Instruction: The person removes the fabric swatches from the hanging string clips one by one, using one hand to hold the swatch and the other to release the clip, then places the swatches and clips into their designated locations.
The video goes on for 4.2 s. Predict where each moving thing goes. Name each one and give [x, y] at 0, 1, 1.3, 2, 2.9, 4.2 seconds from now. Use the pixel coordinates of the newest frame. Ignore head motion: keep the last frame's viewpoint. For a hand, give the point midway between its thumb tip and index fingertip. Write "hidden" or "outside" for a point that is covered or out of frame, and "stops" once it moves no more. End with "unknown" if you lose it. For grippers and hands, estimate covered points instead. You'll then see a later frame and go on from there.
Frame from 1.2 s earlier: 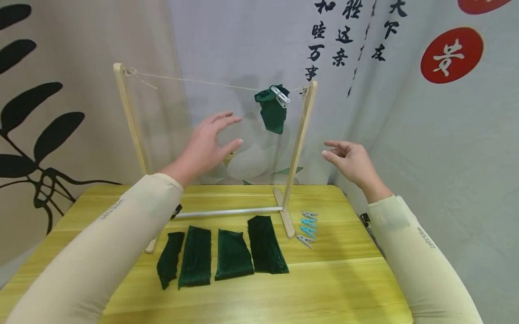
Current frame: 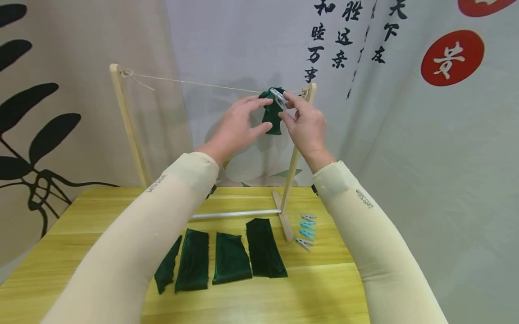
green fabric swatch: [272, 113] [274, 116] [268, 117] [268, 120] [262, 131] [219, 179]
pale grey clothespin: [279, 97] [280, 98] [281, 97] [284, 97] [289, 99] [312, 167]
left hand: [267, 113] [264, 101] [263, 108] [264, 111] [254, 111] [224, 158]
right hand: [276, 102] [278, 98] [279, 98] [282, 99] [287, 98] [306, 166]

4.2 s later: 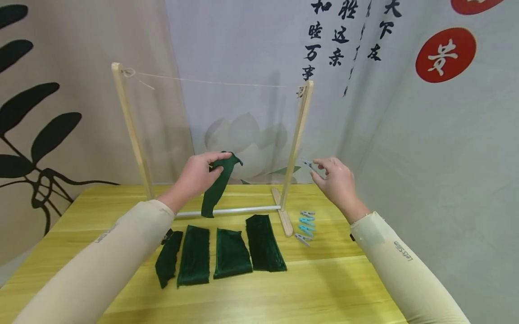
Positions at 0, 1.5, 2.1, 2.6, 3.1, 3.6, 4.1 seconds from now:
green fabric swatch: [217, 184] [266, 214] [299, 250] [292, 249] [288, 248] stops
pale grey clothespin: [313, 168] [327, 199] [329, 200] [326, 201] [323, 201] [324, 206] [327, 215]
dark green fabric swatch: [264, 244] [264, 244] [264, 244] [260, 241] [256, 240] stops
left hand: [222, 162] [270, 200] [283, 226] [271, 235] [269, 229] [267, 239] [265, 238]
right hand: [307, 167] [325, 201] [328, 202] [324, 203] [321, 204] [323, 206] [326, 214]

